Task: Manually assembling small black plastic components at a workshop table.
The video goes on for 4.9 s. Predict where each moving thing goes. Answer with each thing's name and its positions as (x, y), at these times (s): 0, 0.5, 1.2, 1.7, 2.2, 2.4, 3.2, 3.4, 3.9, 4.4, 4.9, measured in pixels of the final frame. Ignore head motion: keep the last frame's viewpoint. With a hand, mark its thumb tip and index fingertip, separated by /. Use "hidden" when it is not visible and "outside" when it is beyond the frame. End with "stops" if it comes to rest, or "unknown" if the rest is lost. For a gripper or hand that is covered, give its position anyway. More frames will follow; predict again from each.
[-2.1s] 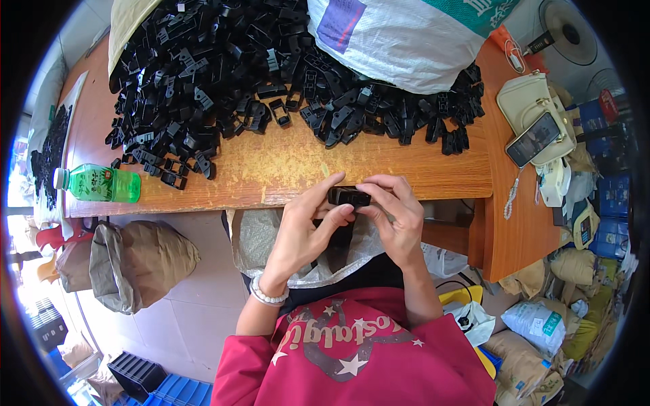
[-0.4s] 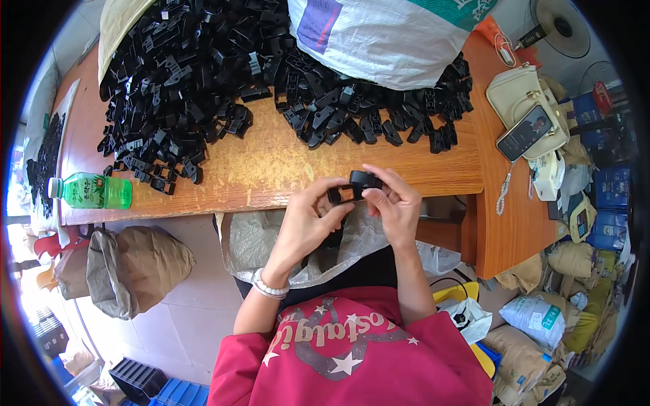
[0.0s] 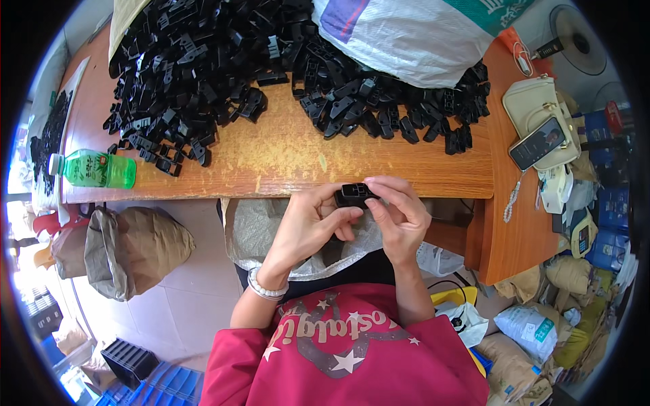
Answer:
black plastic buckle frame: hidden hidden (291, 135) (335, 177) (339, 182) hidden hidden hidden hidden hidden hidden
black plastic buckle lever: hidden hidden (388, 128) (347, 174) (347, 179) hidden hidden hidden hidden hidden hidden
black plastic buckle frame: hidden hidden (267, 109) (267, 109) (267, 109) (267, 109) (324, 177) (324, 178) (329, 193) hidden hidden
black plastic buckle lever: hidden hidden (365, 133) (365, 133) (365, 133) (365, 133) (353, 178) (352, 179) (339, 191) hidden hidden
bunch of black plastic parts: (165, 150) (165, 150) (165, 150) (165, 150) (165, 150) (165, 150) (165, 150) (165, 150) (165, 150) (165, 149) (237, 135)
left hand: (355, 212)/(354, 188) (346, 212)/(349, 187) (285, 145)/(288, 129) (343, 187)/(341, 163) (341, 192)/(346, 165) (301, 144)/(296, 125) (320, 189)/(319, 161) (317, 194)/(320, 171) (329, 203)/(334, 174) (162, 132)/(141, 117) (239, 110)/(207, 110)
right hand: (368, 201)/(368, 189) (357, 206)/(361, 185) (386, 134)/(395, 129) (357, 185)/(356, 170) (353, 187)/(355, 164) (349, 194)/(347, 184) (341, 187)/(342, 165) (340, 190)/(343, 171) (344, 195)/(343, 173) (327, 218)/(322, 209) (262, 212)/(253, 197)

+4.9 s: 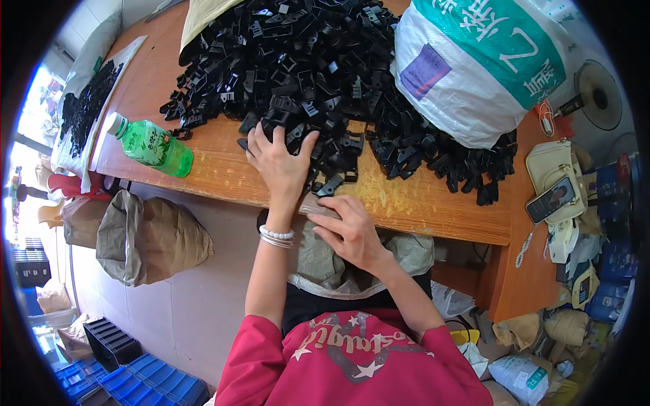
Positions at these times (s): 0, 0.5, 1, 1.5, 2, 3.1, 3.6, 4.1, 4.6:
bunch of black plastic parts: (310, 157) (315, 158) (322, 164) stops
black plastic buckle frame: hidden hidden (305, 162) (378, 199) (396, 207) hidden hidden hidden hidden
black plastic buckle lever: hidden hidden (419, 174) (413, 199) (403, 211) hidden hidden hidden hidden
black plastic buckle frame: hidden hidden hidden hidden hidden hidden hidden (360, 188) (394, 223)
black plastic buckle lever: hidden hidden hidden hidden hidden hidden (398, 177) (419, 190) (412, 210)
left hand: (313, 135)/(280, 126) (306, 151)/(284, 136) (327, 160)/(304, 150) (374, 183)/(386, 177) (394, 217)/(394, 194) (381, 211)/(381, 191) (323, 155)/(337, 139) (367, 195)/(373, 176) (399, 234)/(405, 216)
right hand: (320, 231)/(316, 216) (395, 186)/(393, 174) (413, 182)/(426, 176) (408, 201)/(417, 201) (411, 221)/(416, 213) (400, 232)/(400, 218) (405, 184)/(406, 173) (427, 193)/(426, 188) (420, 220)/(419, 212)

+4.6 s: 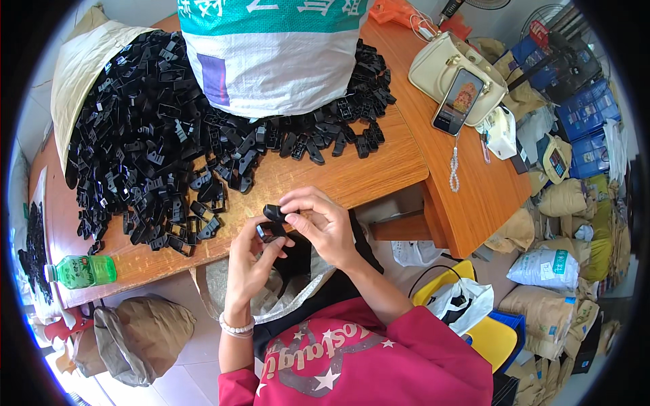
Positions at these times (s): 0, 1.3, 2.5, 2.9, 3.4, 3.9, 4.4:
black plastic buckle frame: hidden (207, 231) (207, 231) (207, 231) (226, 229) (247, 233) (248, 239)
black plastic buckle lever: hidden hidden hidden hidden (259, 160) (255, 212) (257, 235)
left hand: (281, 240)/(277, 219) (277, 241)/(274, 222) (277, 248)/(265, 219) (270, 253)/(246, 224) (242, 237)/(227, 234) (256, 240)/(246, 225) (255, 247)/(250, 224)
right hand: (289, 217)/(283, 210) (286, 236)/(277, 225) (284, 245)/(278, 220) (278, 243)/(270, 230) (266, 165)/(257, 153) (264, 218)/(259, 206) (264, 240)/(257, 221)

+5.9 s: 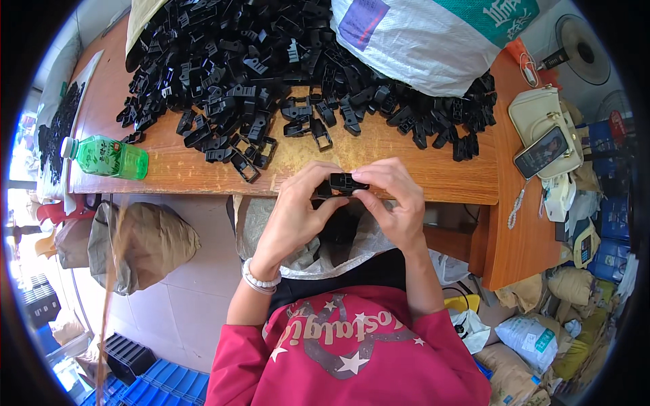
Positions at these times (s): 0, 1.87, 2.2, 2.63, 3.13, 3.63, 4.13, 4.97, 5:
black plastic buckle frame: (321, 134) (327, 159) (335, 178) (349, 189) (349, 187) hidden hidden hidden hidden
black plastic buckle lever: hidden (394, 158) (374, 166) (360, 189) (358, 185) hidden hidden hidden hidden
black plastic buckle frame: hidden (295, 131) (295, 131) (295, 131) (295, 131) (297, 128) (332, 165) hidden hidden
black plastic buckle lever: hidden hidden (407, 123) (407, 123) (407, 123) (405, 125) (399, 146) hidden hidden
left hand: (340, 196)/(337, 174) (330, 172)/(325, 159) (335, 188)/(332, 164) (350, 206)/(352, 181) (344, 200)/(349, 174) (288, 147)/(292, 137) (332, 176)/(330, 157) (341, 175)/(344, 158) (337, 163)/(336, 147)
right hand: (356, 193)/(359, 176) (407, 155)/(397, 140) (380, 176)/(378, 160) (362, 192)/(361, 179) (355, 197)/(362, 171) (405, 138)/(401, 125) (394, 159)/(398, 142) (360, 191)/(358, 176) (360, 193)/(357, 182)

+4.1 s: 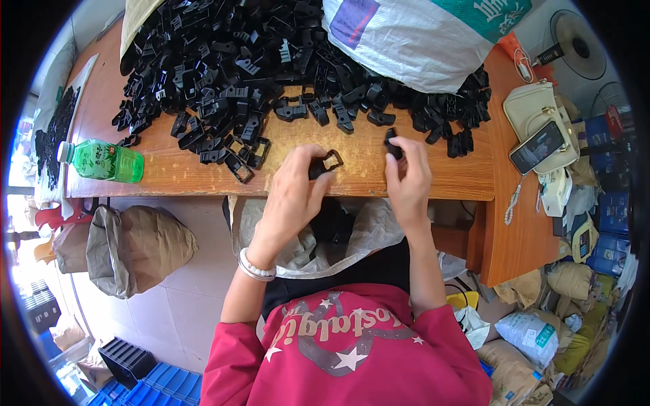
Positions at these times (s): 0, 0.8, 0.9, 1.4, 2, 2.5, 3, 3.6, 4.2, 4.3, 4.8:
black plastic buckle frame: (291, 112) (291, 112) (291, 112) (325, 149) (338, 172) (342, 171) hidden hidden hidden hidden hidden
black plastic buckle lever: (381, 118) (381, 118) (381, 118) (382, 133) (348, 170) (351, 167) hidden hidden hidden hidden hidden
black plastic buckle frame: hidden hidden hidden (292, 119) (292, 119) (292, 119) (292, 130) (312, 168) (326, 166) (332, 167) hidden
black plastic buckle lever: hidden hidden hidden (319, 113) (319, 113) (319, 113) (312, 109) (318, 155) (338, 159) (344, 162) hidden
left hand: (326, 175)/(323, 156) (335, 174)/(337, 157) (330, 162)/(329, 146) (323, 157)/(314, 146) (345, 189)/(338, 167) (343, 180)/(342, 155) (299, 140)/(289, 135) (325, 177)/(312, 157) (329, 179)/(330, 148) (333, 184)/(336, 152) (355, 135)/(348, 115)
right hand: (388, 157)/(391, 140) (353, 189)/(352, 175) (353, 192)/(351, 181) (381, 140)/(390, 129) (355, 180)/(355, 170) (356, 182)/(356, 163) (314, 117)/(314, 112) (334, 166)/(335, 154) (343, 175)/(346, 155) (346, 175)/(350, 151) (364, 107)/(357, 89)

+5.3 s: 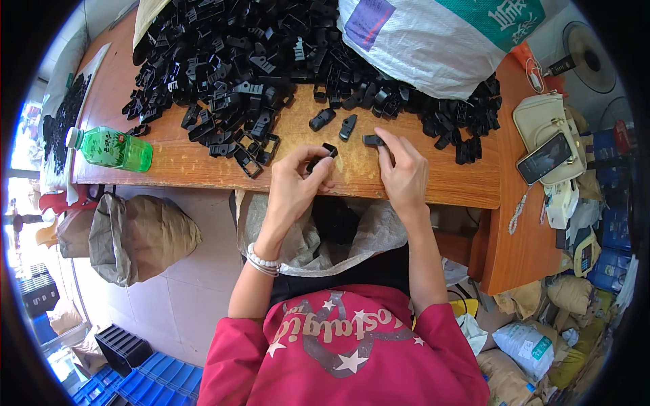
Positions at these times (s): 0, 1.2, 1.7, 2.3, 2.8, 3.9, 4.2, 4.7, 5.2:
black plastic buckle frame: (323, 156) (344, 191) hidden hidden hidden hidden hidden hidden hidden
black plastic buckle lever: (374, 140) (354, 190) hidden hidden hidden hidden hidden hidden hidden
black plastic buckle frame: (269, 148) (269, 148) (271, 143) (314, 169) (310, 172) hidden hidden hidden hidden
black plastic buckle lever: (347, 127) (347, 127) (347, 127) (328, 165) (324, 167) hidden hidden hidden hidden
black plastic buckle lever: (322, 119) (322, 119) (322, 119) (322, 119) (322, 119) (324, 137) (336, 136) (325, 146) (350, 131)
black plastic buckle frame: hidden hidden hidden hidden hidden (310, 151) (321, 148) (318, 149) (325, 145)
left hand: (330, 159)/(326, 152) (348, 203)/(349, 175) (278, 156)/(271, 156) (316, 183)/(307, 161) (318, 181)/(317, 159) (315, 148)/(308, 140) (316, 148)/(314, 146) (316, 144)/(318, 151) (316, 149)/(322, 150)
right hand: (379, 152)/(379, 137) (352, 200)/(357, 178) (363, 147)/(360, 142) (336, 171)/(336, 158) (329, 175)/(328, 152) (327, 146)/(338, 130) (334, 149)/(343, 133) (329, 160)/(333, 145) (351, 144)/(362, 129)

